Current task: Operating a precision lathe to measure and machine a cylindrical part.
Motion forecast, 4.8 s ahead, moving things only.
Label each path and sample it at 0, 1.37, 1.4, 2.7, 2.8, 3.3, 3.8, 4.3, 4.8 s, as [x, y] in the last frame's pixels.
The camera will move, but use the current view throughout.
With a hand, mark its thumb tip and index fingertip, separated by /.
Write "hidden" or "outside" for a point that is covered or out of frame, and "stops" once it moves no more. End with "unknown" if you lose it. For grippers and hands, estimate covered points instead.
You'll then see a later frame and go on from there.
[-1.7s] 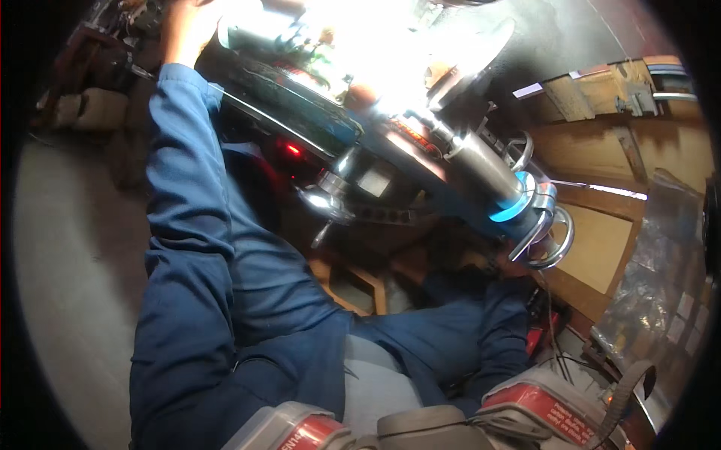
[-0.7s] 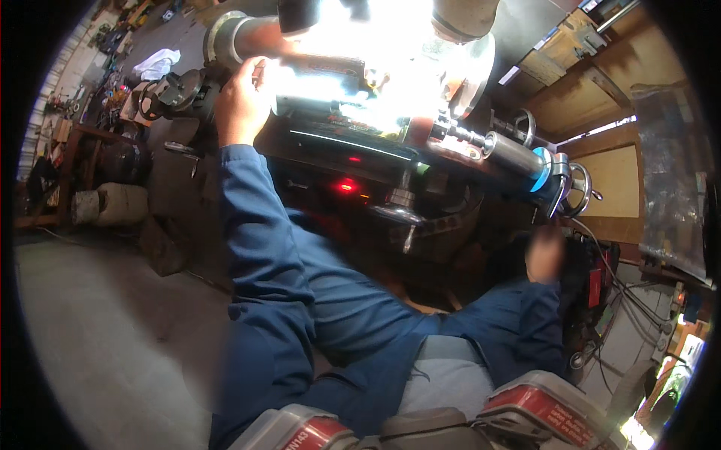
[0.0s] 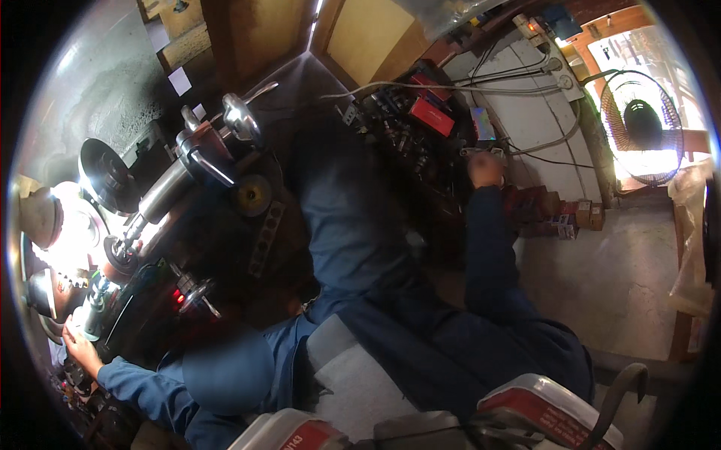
steel vernier caliper: [480, 152] [274, 100] [279, 84] [110, 298] [113, 298] [125, 294] [131, 300] stops
metal shaft and spindle assembly with orange collars: [117, 256] [146, 233] [145, 239] [105, 284] [104, 288] [105, 297] [104, 295] [106, 290] [109, 285]
left hand: [69, 325]/[68, 318] [76, 325]/[72, 317] [76, 321]/[71, 315] [77, 323]/[72, 324] [78, 323]/[71, 325] [80, 329]/[73, 330] stops
right hand: [480, 157]/[480, 154] [280, 132]/[277, 118] [285, 115]/[287, 102] [127, 324]/[131, 320] [129, 320]/[133, 321] [144, 308]/[153, 336] [145, 312]/[160, 342] stops

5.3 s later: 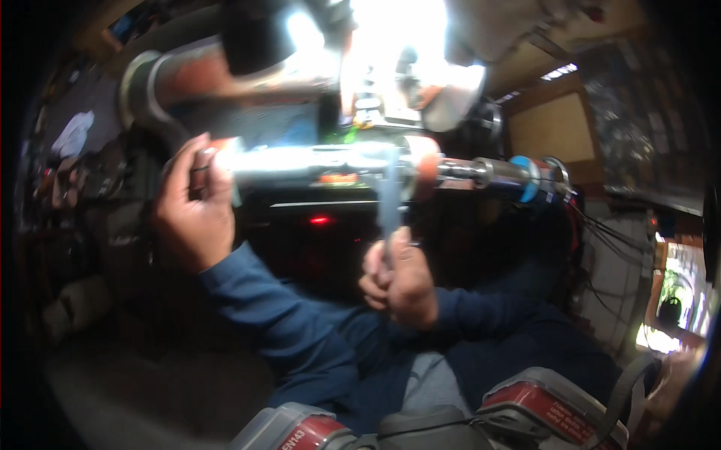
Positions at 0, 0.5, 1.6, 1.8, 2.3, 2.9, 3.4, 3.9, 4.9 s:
steel vernier caliper: [390, 199] [460, 226] hidden hidden hidden hidden hidden hidden hidden
chrome spoked spindle handwheel: [555, 180] [555, 180] [555, 180] [555, 180] [555, 180] [555, 180] [555, 180] [555, 180] [544, 162]
metal shaft and spindle assembly with orange collars: [415, 166] [363, 156] [279, 141] [299, 147] [381, 158] [386, 160] [395, 159] [418, 150] [411, 138]
left hand: [219, 151]/[207, 134] [183, 156]/[176, 141] [170, 120]/[169, 115] [165, 129]/[168, 123] [198, 128]/[190, 134] [90, 199]/[112, 165] [130, 147]/[163, 131] [151, 127]/[188, 123] [242, 96]/[214, 82]
right hand: [405, 227]/[380, 268] [477, 270]/[483, 240] [553, 250]/[559, 245] [551, 247]/[557, 243] [565, 219]/[586, 210] [501, 179]/[503, 159] [501, 180]/[503, 157] [509, 176]/[504, 150] [552, 152]/[546, 154]

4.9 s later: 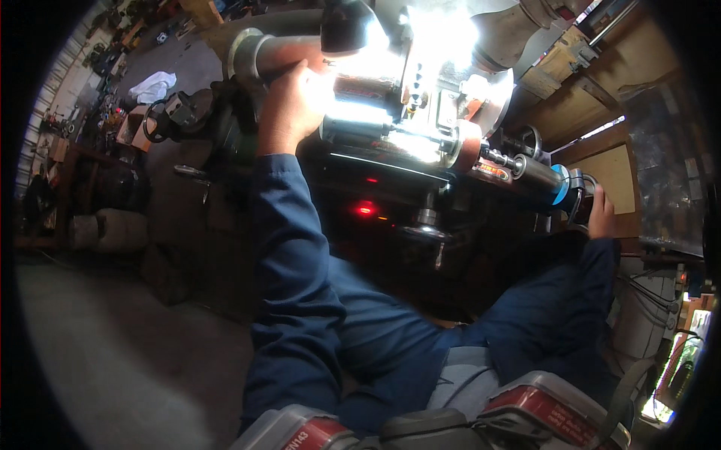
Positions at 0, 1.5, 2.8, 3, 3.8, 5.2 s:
metal shaft and spindle assembly with orange collars: [462, 146] [466, 143] [466, 140] [467, 140] [468, 143] [471, 134]
left hand: [333, 77]/[312, 62] [329, 74]/[325, 67] [324, 74]/[308, 75] [327, 73]/[312, 72] [320, 66]/[315, 56] [316, 169]/[328, 177]
right hand: [592, 190]/[588, 194] [533, 242]/[539, 234] [431, 283]/[416, 284] [430, 296]/[420, 290] [362, 242]/[345, 234] [338, 169]/[334, 173]

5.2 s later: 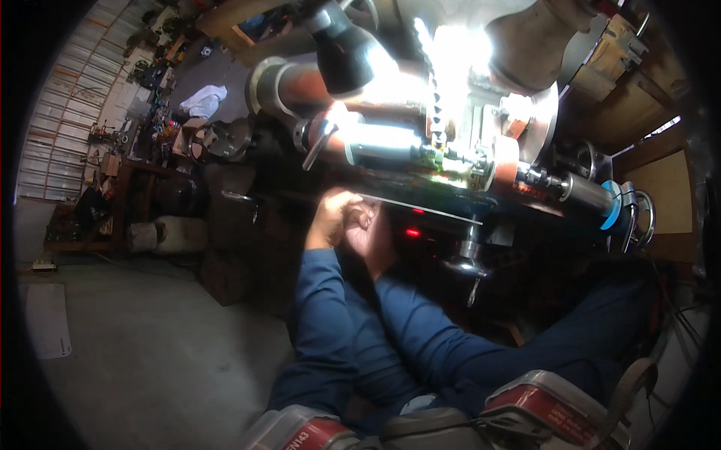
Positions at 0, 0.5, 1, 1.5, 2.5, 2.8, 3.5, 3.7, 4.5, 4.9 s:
metal shaft and spindle assembly with orange collars: [500, 165] [500, 165] [484, 167] [487, 166] [487, 168] [484, 168] [478, 168] [476, 171] [473, 163] [464, 161]
left hand: [353, 195]/[366, 202] [398, 262]/[380, 253] [475, 256]/[453, 245] [429, 191]/[408, 174] [445, 274]/[437, 253] [437, 268]/[432, 247] [429, 276]/[434, 257] [419, 285]/[421, 272] [434, 260]/[434, 251] [413, 255]/[409, 243]
right hand: [378, 192]/[374, 197] [448, 354]/[435, 326] [635, 241]/[648, 227] [636, 247]/[652, 236] [639, 251]/[655, 238] unknown

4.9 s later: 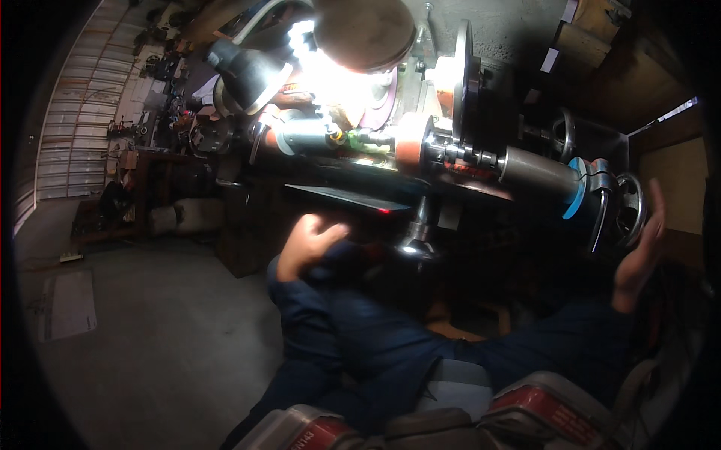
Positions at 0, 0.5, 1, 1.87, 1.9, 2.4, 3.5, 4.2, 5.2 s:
chrome spoked spindle handwheel: [631, 209] [633, 208] [629, 205] [627, 204] [625, 204] [625, 206] [625, 194] stops
metal shaft and spindle assembly with orange collars: [411, 141] [415, 145] [400, 150] [398, 150] [396, 151] [395, 150] [416, 142] [409, 142] [391, 151]
left hand: [354, 236]/[356, 224] [429, 263]/[420, 211] [423, 260]/[419, 215] [298, 268]/[273, 256] [295, 269]/[271, 258] [273, 268]/[268, 264] [270, 110]/[261, 100] [266, 123]/[258, 113] [261, 121]/[257, 116]
right hand: [647, 218]/[652, 190] [642, 201]/[647, 179] [632, 232]/[646, 212] [633, 226]/[646, 206] [629, 228]/[644, 209] [615, 235]/[638, 232] [638, 174]/[638, 160] [633, 203]/[648, 182] [634, 188]/[636, 170]

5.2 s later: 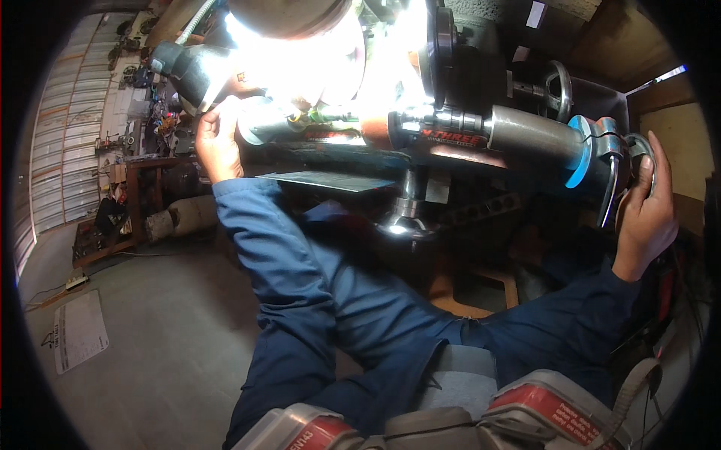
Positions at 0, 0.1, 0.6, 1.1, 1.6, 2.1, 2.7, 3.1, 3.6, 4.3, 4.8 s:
right hand: [648, 157]/[649, 137] [651, 166]/[655, 144] [648, 151]/[647, 133] [643, 139]/[642, 128] [642, 178]/[659, 170] [647, 201]/[666, 185] [653, 162]/[652, 142] [652, 194]/[657, 174] [656, 180]/[657, 157] [646, 146]/[644, 133] [655, 181]/[654, 157]

